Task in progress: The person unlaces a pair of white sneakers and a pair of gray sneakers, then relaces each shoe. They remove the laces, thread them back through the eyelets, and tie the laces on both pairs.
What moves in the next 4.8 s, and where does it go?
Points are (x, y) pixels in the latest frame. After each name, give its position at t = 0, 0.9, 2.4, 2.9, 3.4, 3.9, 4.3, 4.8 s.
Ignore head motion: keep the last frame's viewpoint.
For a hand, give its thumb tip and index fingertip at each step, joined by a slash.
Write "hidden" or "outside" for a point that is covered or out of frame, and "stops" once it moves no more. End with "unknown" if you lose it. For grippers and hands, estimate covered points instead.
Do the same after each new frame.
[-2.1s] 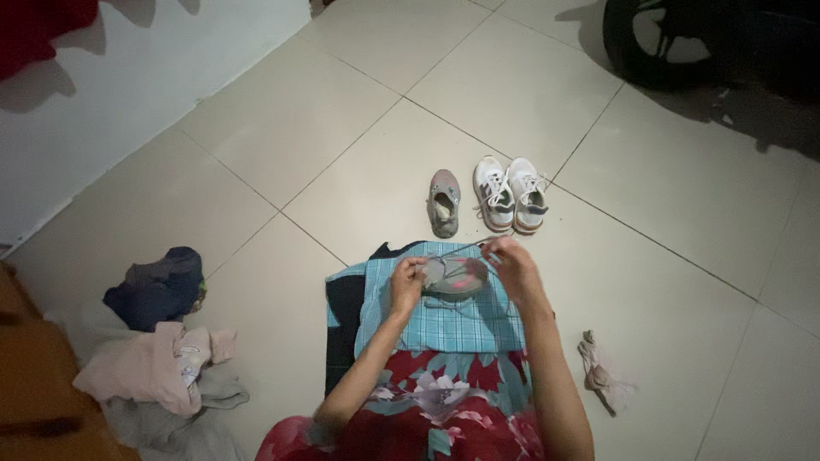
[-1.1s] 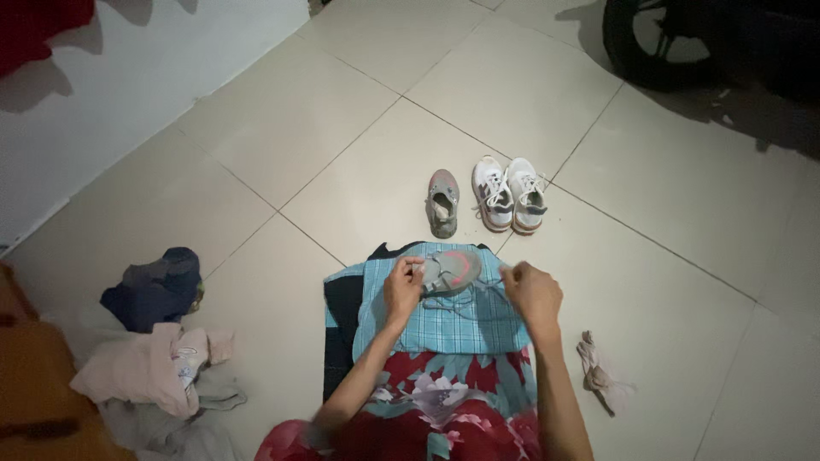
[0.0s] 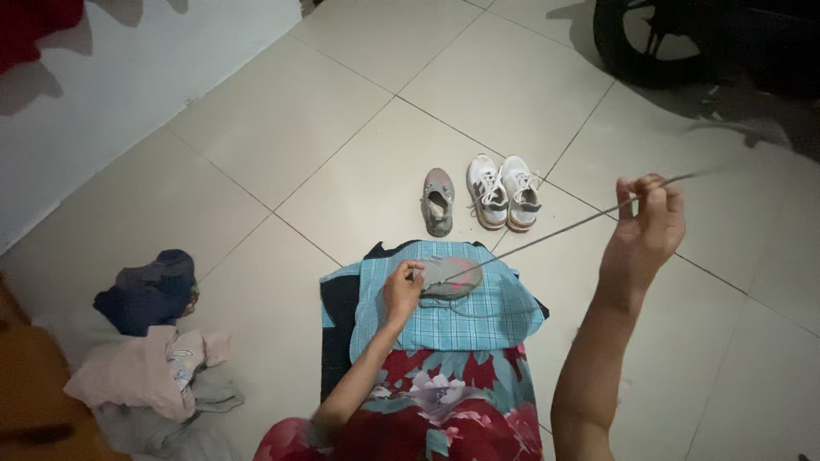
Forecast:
gray sneaker with pink toe: (443, 277) (388, 229) (388, 219) stops
gray sneaker with pink toe: (437, 202) (437, 202) (434, 199) (410, 208) (429, 252) (430, 274) (431, 285) (431, 297)
gray shoelace: (570, 228) (462, 296) (465, 323) stops
cream insole: hidden hidden hidden (416, 243) (430, 275) (433, 285) (439, 273) (447, 224)
left hand: (423, 274)/(420, 267) (374, 234)/(370, 221) (422, 212)/(409, 216) (397, 229)/(392, 217) (419, 257)/(414, 246) (420, 277)/(414, 276) (418, 273)/(415, 275) (432, 242)/(440, 242)
right hand: (639, 191)/(627, 190) (472, 294)/(470, 285) (438, 238)/(441, 229) (440, 282)/(448, 262) (460, 290)/(463, 286) (444, 277)/(449, 276) (449, 261)/(448, 258) (464, 256)/(461, 245)

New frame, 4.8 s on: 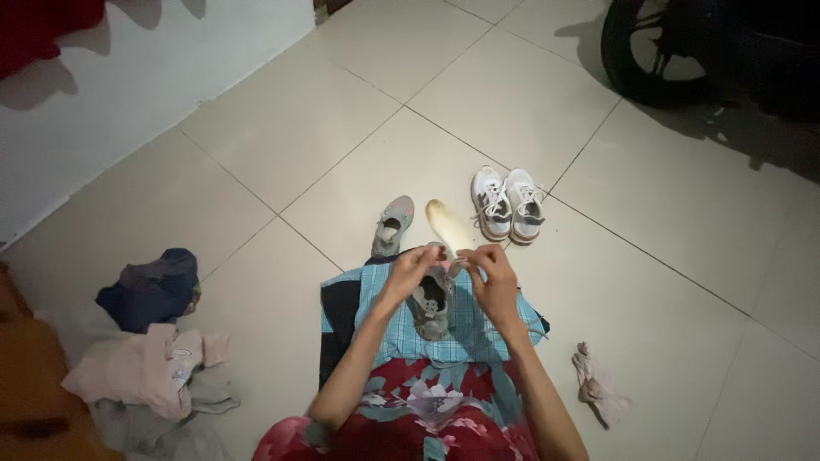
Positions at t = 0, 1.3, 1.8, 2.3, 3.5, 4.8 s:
cream insole: (450, 233) (436, 253) (435, 250) (429, 246) (454, 243) (447, 287)
left hand: (434, 250)/(442, 250) (431, 274)/(450, 248) (450, 267)/(450, 243) (433, 254)/(436, 234) (450, 267)/(448, 242) (441, 274)/(435, 270)
right hand: (465, 264)/(462, 253) (450, 271)/(453, 273) (442, 283)/(463, 267) (442, 286)/(463, 271) (468, 269)/(474, 265) (463, 296)/(464, 292)

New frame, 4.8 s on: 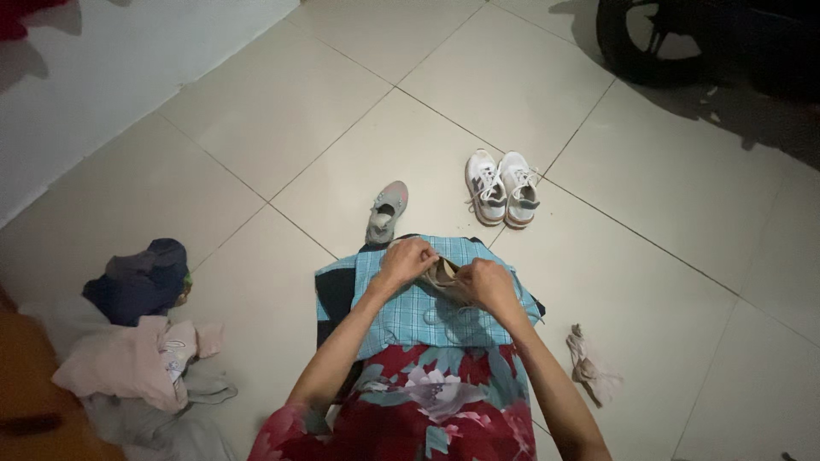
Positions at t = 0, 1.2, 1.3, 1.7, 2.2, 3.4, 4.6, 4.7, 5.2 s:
cream insole: (442, 273) hidden hidden hidden hidden hidden hidden hidden (436, 289)
left hand: (436, 259)/(430, 255) (436, 261)/(431, 259) (434, 259)/(431, 256) (429, 273)/(441, 268) (439, 294)/(440, 282) (446, 283)/(448, 282) (444, 280)/(445, 276) (439, 280)/(441, 275) (429, 262)/(424, 254)
right hand: (458, 281)/(460, 277) (442, 278)/(439, 269) (436, 278)/(435, 267) (454, 287)/(448, 279) (472, 288)/(464, 279) (472, 288)/(460, 280) (451, 310)/(447, 293) (452, 307)/(444, 294) (450, 314)/(458, 309)

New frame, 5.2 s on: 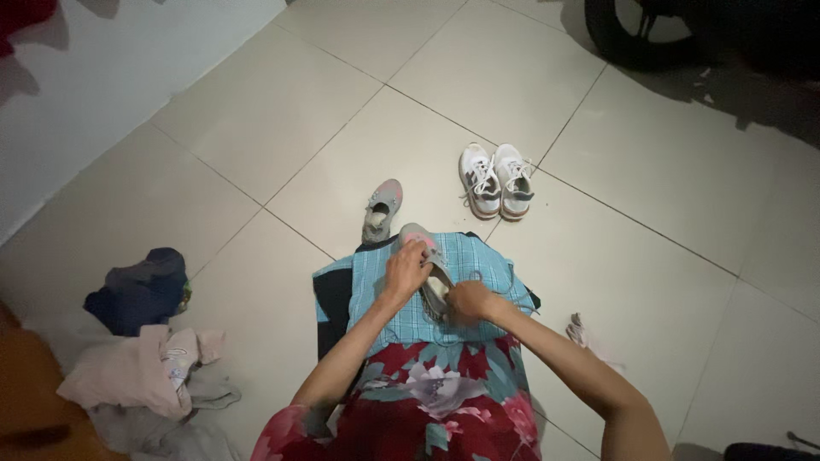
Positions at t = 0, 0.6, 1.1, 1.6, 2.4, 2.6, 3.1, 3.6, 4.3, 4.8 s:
gray shoelace: (474, 279) (474, 279) (474, 279) (474, 305) (471, 235) (445, 222) (487, 246) (490, 282) (460, 303) (456, 305)
left hand: (428, 263)/(423, 255) (435, 260)/(431, 257) (436, 255)/(434, 253) (430, 253)/(435, 254) (399, 212)/(412, 225) (341, 192)/(358, 203) (431, 229)/(439, 235) (445, 267)/(441, 251) (438, 259)/(438, 253) (440, 257)/(437, 255)
right hand: (451, 314)/(460, 309) (429, 288)/(424, 274) (426, 284)/(423, 280) (488, 270)/(494, 268) (519, 245)/(514, 245) (545, 250)/(540, 250) (544, 233)/(541, 234) (531, 218)/(529, 213) (458, 254)/(457, 245) (451, 256)/(453, 243)

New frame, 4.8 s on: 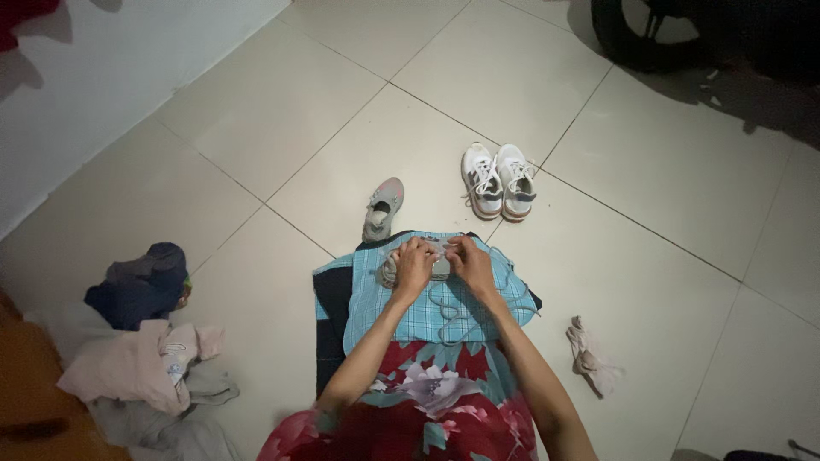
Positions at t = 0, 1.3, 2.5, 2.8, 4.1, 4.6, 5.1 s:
gray shoelace: (455, 303) (451, 303) (450, 302) (450, 301) (487, 247) (492, 256) (472, 237)
left hand: (439, 256)/(436, 253) (439, 258)/(438, 255) (434, 259)/(431, 255) (433, 257)/(430, 255) (406, 255)/(401, 253) (428, 267)/(427, 256) (438, 240)/(435, 240)
right hand: (450, 255)/(452, 242) (445, 256)/(447, 237) (445, 260)/(449, 255) (442, 259)/(446, 255) (520, 240)/(513, 237) (512, 237)/(504, 233) (500, 234)/(496, 233)

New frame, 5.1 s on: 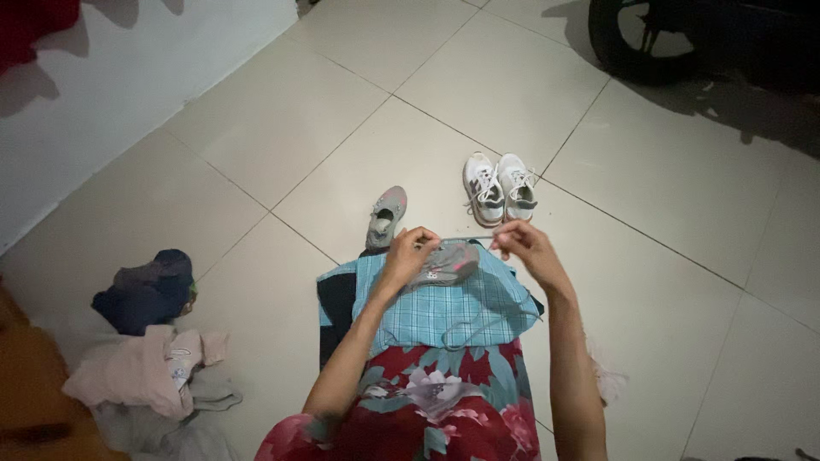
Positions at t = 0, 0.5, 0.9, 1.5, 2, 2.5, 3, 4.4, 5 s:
gray shoelace: (471, 239) (492, 248) (467, 288) (461, 296) (461, 295) (458, 292) (460, 291) (435, 240) (444, 246)
left hand: (438, 243)/(436, 243) (451, 271)/(452, 267) (436, 252)/(435, 242) (437, 244)/(434, 242) (439, 245)/(435, 243) (437, 244)/(433, 241) (437, 243)/(431, 242) (406, 224)/(403, 228) (417, 218)/(417, 219)
right hand: (500, 237)/(496, 236) (553, 218)/(544, 215) (455, 242)/(456, 237) (450, 245)/(451, 245) (448, 247)/(451, 245) (440, 247)/(444, 242) (439, 244)/(442, 239) (445, 251)/(445, 238) (393, 307)/(392, 299)

